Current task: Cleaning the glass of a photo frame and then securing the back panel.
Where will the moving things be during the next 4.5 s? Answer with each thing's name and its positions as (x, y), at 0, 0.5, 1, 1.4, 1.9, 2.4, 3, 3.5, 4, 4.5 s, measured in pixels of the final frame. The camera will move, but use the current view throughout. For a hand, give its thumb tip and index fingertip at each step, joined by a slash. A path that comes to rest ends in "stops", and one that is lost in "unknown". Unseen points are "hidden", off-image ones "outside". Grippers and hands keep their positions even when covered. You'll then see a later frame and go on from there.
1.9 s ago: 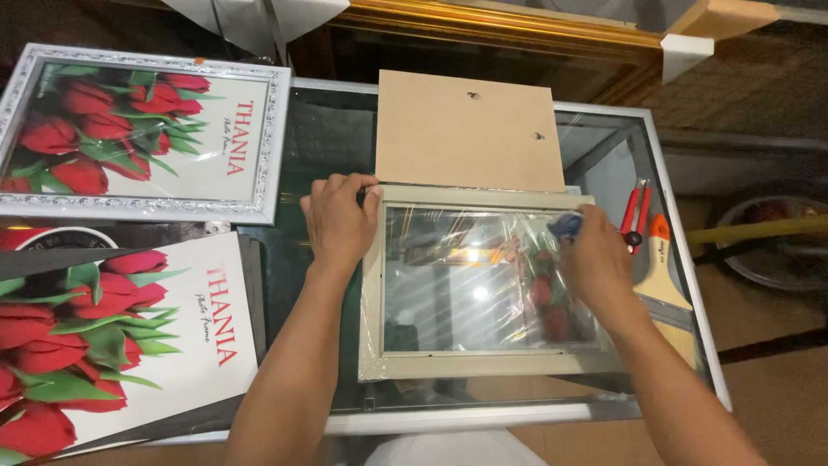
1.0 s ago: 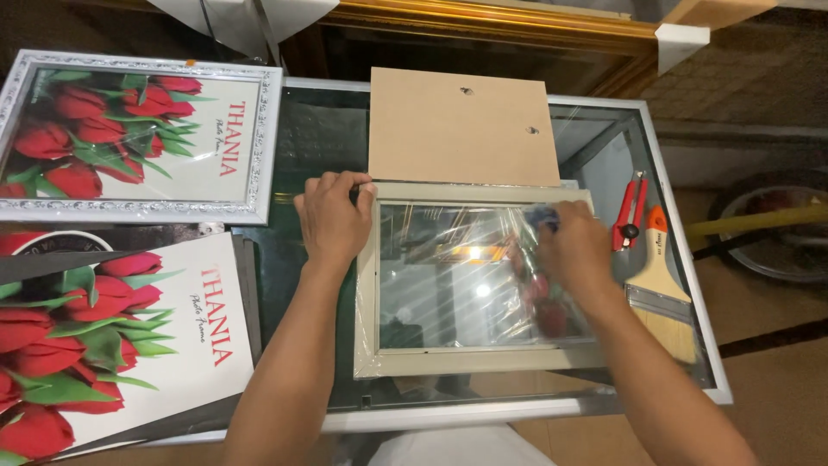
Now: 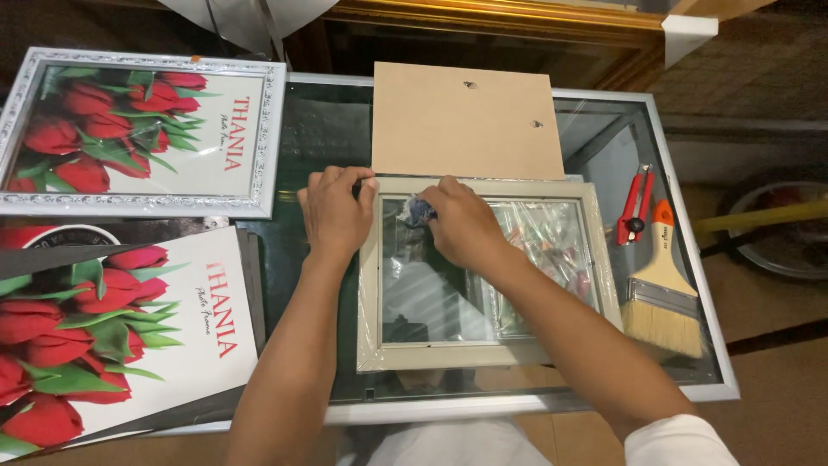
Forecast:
small blue cleaning cloth: (418, 211) (439, 232) (463, 286) (471, 288) (485, 224) (520, 213) (535, 209) (552, 311) (474, 304) (409, 283)
right hand: (435, 224)/(423, 202) (454, 244)/(442, 223) (483, 301)/(458, 279) (490, 306)/(466, 277) (499, 242)/(486, 219) (532, 226)/(519, 206) (544, 223)/(534, 206) (576, 330)/(546, 307) (498, 310)/(472, 296) (426, 288)/(410, 272)

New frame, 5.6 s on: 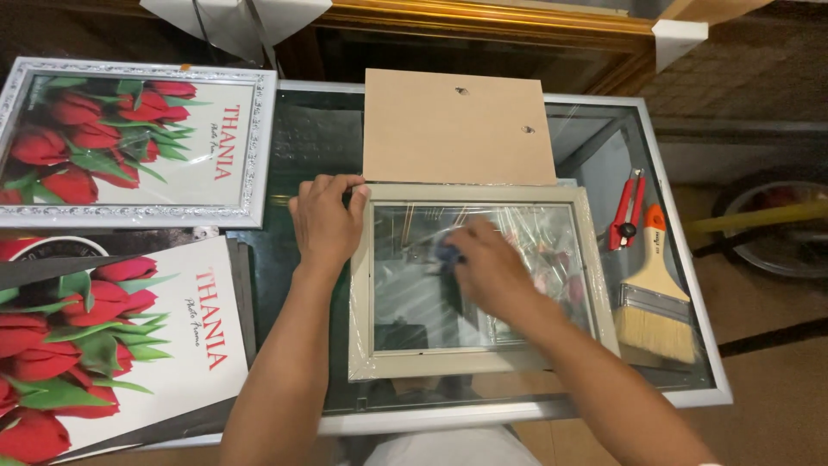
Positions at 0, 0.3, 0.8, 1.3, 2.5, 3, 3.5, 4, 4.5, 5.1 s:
small blue cleaning cloth: (448, 251) (538, 236) (445, 216) (546, 309) (471, 244) (432, 213) (397, 259) (508, 219) (371, 259) (421, 267)
right hand: (461, 270)/(449, 246) (538, 254)/(545, 234) (452, 230)/(452, 208) (554, 325)/(541, 300) (483, 262)/(481, 239) (444, 227)/(444, 208) (411, 272)/(404, 248) (515, 229)/(506, 216) (381, 273)/(381, 253) (432, 287)/(438, 273)

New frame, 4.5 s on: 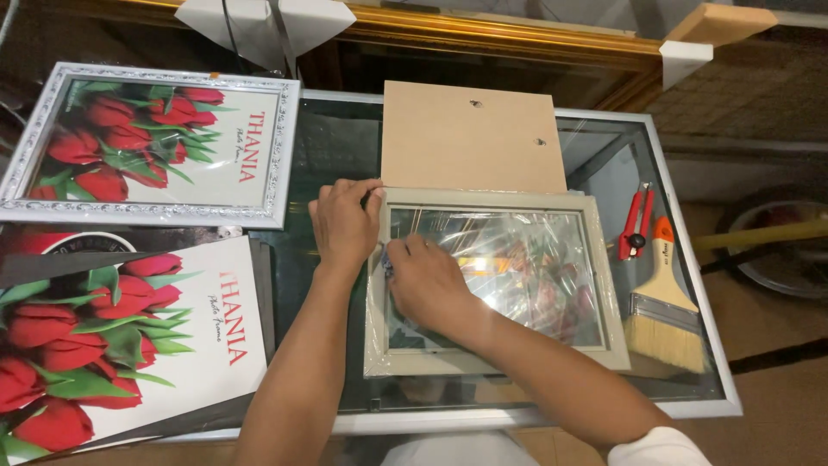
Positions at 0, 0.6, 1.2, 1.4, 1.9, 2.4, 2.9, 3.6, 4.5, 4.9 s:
small blue cleaning cloth: (388, 261) (436, 270) (549, 292) (406, 322) (419, 259) (493, 243) (515, 219) (488, 318) (395, 323) (537, 298)
right hand: (398, 275)/(398, 256) (448, 290)/(453, 277) (558, 311)/(558, 288) (425, 345)/(408, 319) (442, 263)/(420, 250) (503, 258)/(504, 246) (529, 238)/(512, 219) (509, 346)/(480, 312) (405, 342)/(401, 318) (536, 319)/(541, 295)

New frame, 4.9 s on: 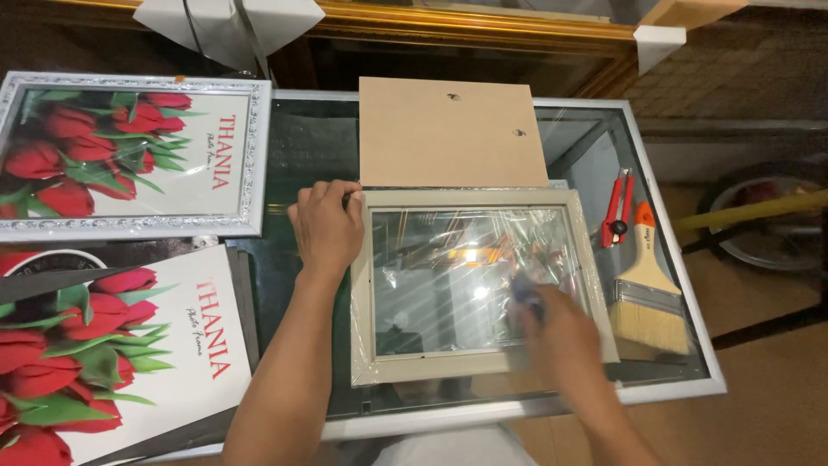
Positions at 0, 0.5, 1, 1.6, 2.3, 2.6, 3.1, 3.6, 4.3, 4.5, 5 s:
small blue cleaning cloth: (525, 293) (550, 265) (432, 239) (384, 216) (385, 238) (432, 218) (544, 224) (478, 303) (386, 229) (517, 227) (375, 249)
right hand: (525, 314)/(528, 290) (551, 280)/(559, 267) (437, 256)/(438, 240) (398, 225)/(391, 213) (405, 246)/(390, 232) (452, 230)/(437, 216) (556, 240)/(543, 222) (498, 320)/(476, 298) (401, 246)/(401, 230) (519, 243)/(524, 231) (387, 269)/(386, 260)

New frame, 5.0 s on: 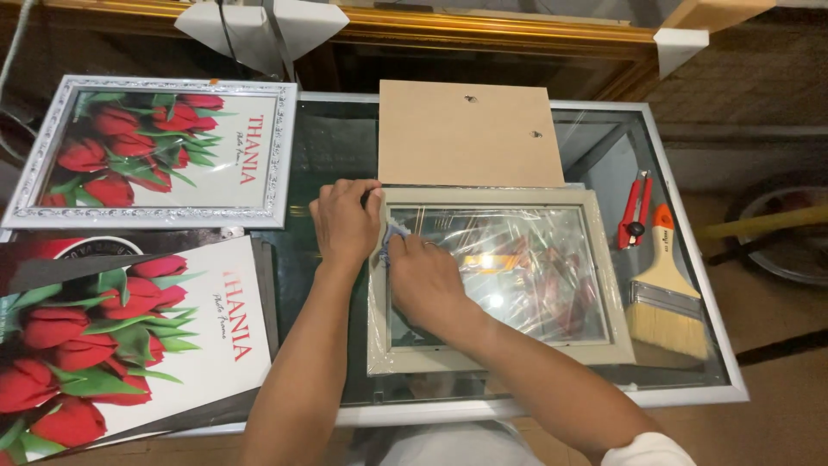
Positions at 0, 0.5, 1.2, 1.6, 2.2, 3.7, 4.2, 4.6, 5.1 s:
small blue cleaning cloth: (391, 242) (520, 242) (524, 272) (504, 296) (568, 213) (520, 305) (459, 281) (504, 268) (560, 238)
right hand: (402, 261)/(401, 253) (511, 259)/(524, 251) (525, 296)/(533, 278) (507, 321)/(505, 295) (565, 226)/(577, 228) (537, 317)/(522, 295) (470, 303)/(462, 276) (507, 297)/(499, 268) (561, 258)/(560, 233)

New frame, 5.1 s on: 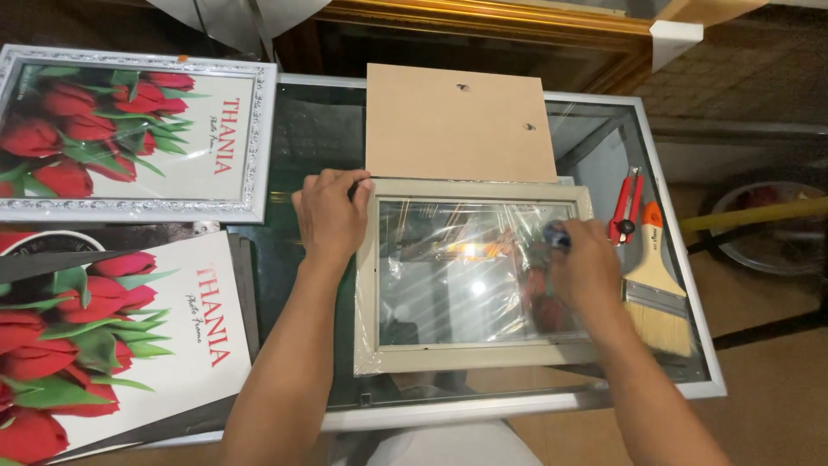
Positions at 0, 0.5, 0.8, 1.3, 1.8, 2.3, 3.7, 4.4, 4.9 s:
small blue cleaning cloth: (556, 237) (419, 221) (569, 215) (517, 320) (525, 290) (397, 274) (512, 225) (563, 225) (383, 214)
right hand: (556, 257)/(557, 231) (436, 236)/(429, 212) (576, 231)/(569, 216) (539, 345)/(511, 318) (536, 310)/(521, 291) (415, 290)/(398, 274) (518, 239)/(506, 223) (570, 241)/(563, 226) (400, 227)/(385, 207)

